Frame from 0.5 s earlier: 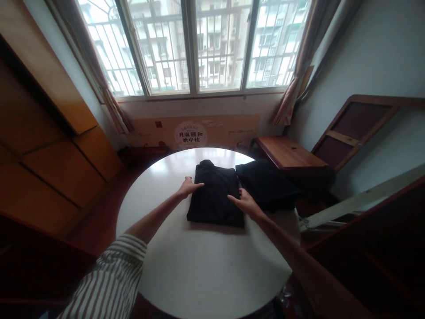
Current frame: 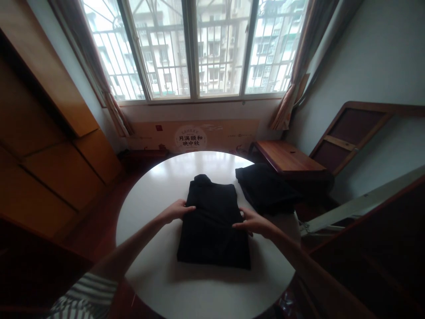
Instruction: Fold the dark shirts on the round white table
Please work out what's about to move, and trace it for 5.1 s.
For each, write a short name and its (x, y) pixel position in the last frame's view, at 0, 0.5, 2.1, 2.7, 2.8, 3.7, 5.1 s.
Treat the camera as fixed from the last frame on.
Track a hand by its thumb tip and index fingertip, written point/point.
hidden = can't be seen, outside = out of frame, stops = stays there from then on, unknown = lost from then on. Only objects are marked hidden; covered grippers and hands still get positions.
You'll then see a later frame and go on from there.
black folded shirt: (214, 223) (213, 234) (212, 223) (213, 161) (215, 148) (212, 212) (213, 194)
left hand: (197, 208)/(193, 213) (194, 187)/(192, 187) (202, 185)/(201, 182) (195, 140)/(190, 134) (193, 144)/(186, 134) (189, 245)/(199, 235) (198, 175)/(192, 181)
right hand: (232, 226)/(233, 214) (227, 193)/(229, 191) (221, 189)/(225, 186) (232, 147)/(236, 138) (235, 147)/(239, 137) (246, 242)/(225, 225) (226, 181)/(229, 179)

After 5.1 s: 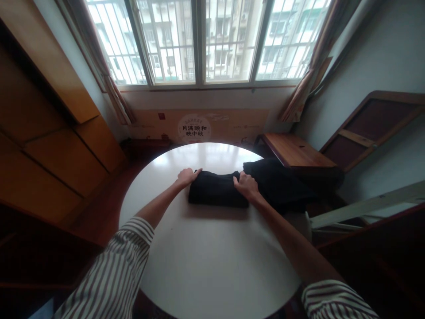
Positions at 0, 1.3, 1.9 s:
black folded shirt: (218, 189) (211, 198) (224, 199)
left hand: (203, 168)/(196, 174) (211, 193)/(205, 193) (215, 203)/(211, 194)
right hand: (233, 176)/(236, 174) (234, 193)/(235, 182) (236, 181)/(236, 173)

